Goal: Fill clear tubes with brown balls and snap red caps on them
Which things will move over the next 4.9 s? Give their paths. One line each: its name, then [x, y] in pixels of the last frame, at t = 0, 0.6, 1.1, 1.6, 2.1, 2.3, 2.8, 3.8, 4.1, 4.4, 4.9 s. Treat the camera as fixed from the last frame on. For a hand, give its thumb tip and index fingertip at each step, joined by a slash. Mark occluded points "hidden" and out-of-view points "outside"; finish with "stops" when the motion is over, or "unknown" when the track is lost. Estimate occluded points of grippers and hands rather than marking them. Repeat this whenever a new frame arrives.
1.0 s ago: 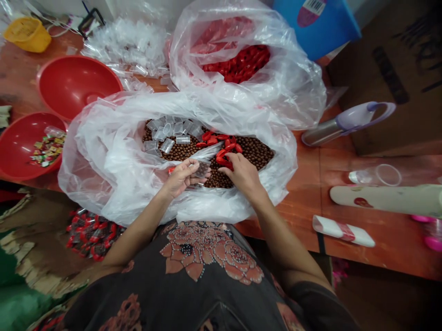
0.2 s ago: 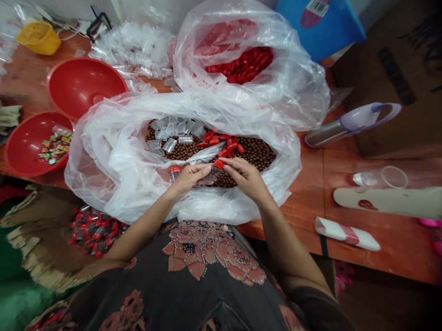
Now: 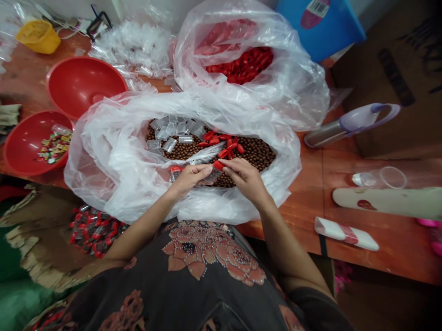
clear plastic tube: [211, 176] [211, 176] [211, 175] [213, 176] [215, 177] [215, 180] [203, 170] [209, 173] [213, 177] [213, 180] [193, 188]
red plastic cap: [218, 165] [219, 166] [218, 166] [219, 167] [217, 167] [216, 170] [206, 160] [213, 163] [216, 167] [215, 170] [194, 181]
left hand: [213, 169]/[219, 167] [214, 168]/[219, 166] [214, 170]/[219, 164] [215, 171]/[220, 166] [214, 159]/[221, 159] [214, 155]/[230, 167] [201, 146]/[215, 161] [205, 148]/[223, 163] [210, 153]/[225, 166] [213, 156]/[223, 172] [185, 154]/[190, 156]
right hand: [224, 168]/[215, 161] [227, 170]/[216, 162] [228, 171]/[216, 162] [229, 172]/[216, 163] [210, 183]/[216, 159] [210, 185]/[213, 165] [229, 175]/[226, 180] [229, 170]/[230, 161] [233, 167]/[232, 159] [208, 186]/[214, 160] [186, 200]/[190, 173]

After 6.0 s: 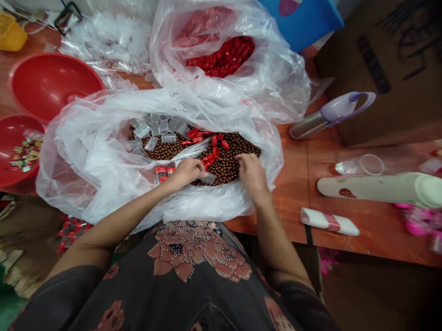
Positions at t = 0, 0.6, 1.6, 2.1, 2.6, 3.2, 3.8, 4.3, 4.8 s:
clear plastic tube: [207, 177] [234, 173] [202, 155] [198, 154] [196, 158] [199, 162] [202, 169] [204, 172] [205, 171]
red plastic cap: hidden hidden hidden [222, 142] [221, 144] [213, 148] [211, 154] [210, 156] [208, 160]
left hand: [209, 174]/[205, 173] [233, 171]/[227, 170] [201, 162]/[199, 151] [197, 163]/[194, 153] [197, 164]/[193, 160] [197, 165]/[195, 161] [197, 171]/[199, 166] [200, 177]/[201, 169] [201, 176]/[201, 168]
right hand: [241, 161]/[233, 158] [254, 166]/[246, 160] [218, 148]/[218, 140] [224, 149]/[223, 138] [222, 146]/[219, 144] [217, 149]/[212, 143] [217, 154]/[213, 151] [221, 159]/[214, 148] [217, 167]/[209, 156]

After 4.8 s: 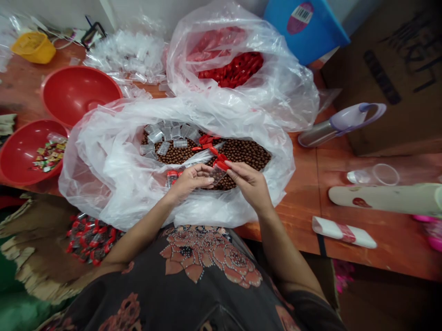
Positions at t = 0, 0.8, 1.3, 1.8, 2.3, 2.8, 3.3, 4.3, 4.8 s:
clear plastic tube: [218, 176] [215, 187] [213, 182] [211, 183] [199, 196] hidden hidden hidden hidden
red plastic cap: [222, 165] [214, 177] [213, 172] [213, 173] [200, 186] hidden hidden hidden hidden
bunch of filled red-capped tubes: [173, 178] [173, 178] [173, 178] [173, 178] [173, 178] [172, 186] [172, 188] [40, 262] hidden
left hand: [214, 180]/[213, 172] [212, 166]/[221, 163] [212, 157]/[220, 154] [204, 157]/[221, 161] [197, 174]/[206, 172] [181, 189]/[167, 181] [185, 196]/[185, 176] [66, 245]/[56, 233] [158, 154]/[169, 154]
right hand: [230, 171]/[223, 161] [208, 193]/[211, 172] [206, 191]/[209, 166] [208, 188]/[210, 167] [195, 205]/[194, 176] [188, 193]/[185, 177] [185, 187]/[182, 177] [50, 280]/[40, 255] unknown

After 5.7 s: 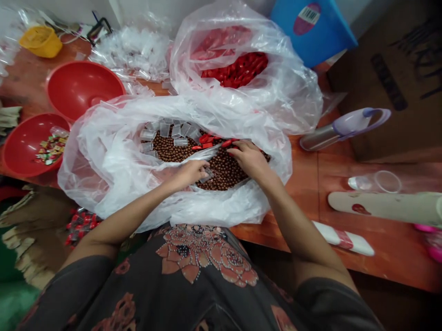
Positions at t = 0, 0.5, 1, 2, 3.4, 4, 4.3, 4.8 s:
clear plastic tube: [206, 175] [226, 170] [232, 162] [196, 162] [200, 172] [201, 175] stops
red plastic cap: hidden hidden hidden [222, 151] [223, 166] [209, 161] [202, 165] [209, 166]
left hand: [207, 176]/[210, 170] [230, 167]/[222, 164] [233, 164]/[227, 156] [197, 165]/[199, 151] [197, 171]/[203, 163] [201, 175]/[206, 166] [203, 179]/[208, 170] [203, 181]/[209, 171]
right hand: [234, 155]/[225, 151] [260, 169]/[248, 165] [257, 166]/[248, 157] [229, 151]/[226, 149] [226, 161]/[231, 157] [217, 161]/[222, 159] [211, 163]/[215, 157] [217, 166]/[214, 156]

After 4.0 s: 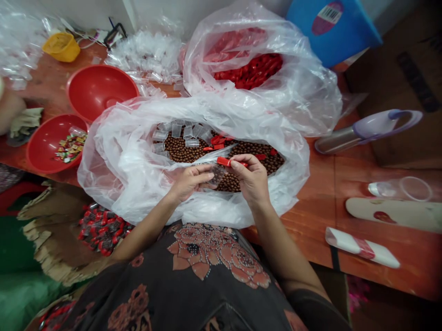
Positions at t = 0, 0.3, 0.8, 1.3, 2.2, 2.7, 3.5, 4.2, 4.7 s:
red plastic cap: [224, 162] [217, 166] [224, 166] [228, 165] [233, 163] [224, 167] [230, 163] [226, 166] [225, 166]
right hand: [233, 162]/[237, 160] [227, 164]/[231, 158] [232, 166]/[230, 157] [238, 164]/[240, 152] [238, 169]/[242, 151] [231, 171]/[228, 154] [236, 169]/[233, 155] [235, 175]/[224, 164] [220, 183]/[226, 161]

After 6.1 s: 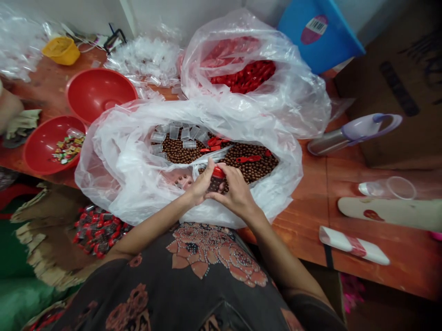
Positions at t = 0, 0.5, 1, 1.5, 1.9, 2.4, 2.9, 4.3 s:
clear plastic tube: hidden hidden hidden [229, 167] [242, 166] [245, 164] [236, 163] [228, 165]
small bunch of red caps: [249, 159] [249, 159] [249, 159] [257, 156] [292, 171] [281, 173] [265, 161] [244, 158]
left hand: [213, 158]/[231, 169] [214, 169]/[222, 174] [188, 146]/[191, 143] [228, 166]/[229, 167] [242, 166]/[245, 164] [243, 166]/[245, 160] [235, 167]/[236, 161] [227, 171]/[231, 161]
right hand: [208, 192]/[215, 164] [207, 195]/[211, 171] [236, 168]/[230, 162] [255, 160]/[253, 157] [278, 169]/[285, 165] [273, 171]/[282, 171] [262, 162]/[269, 159] [240, 161]/[236, 151]

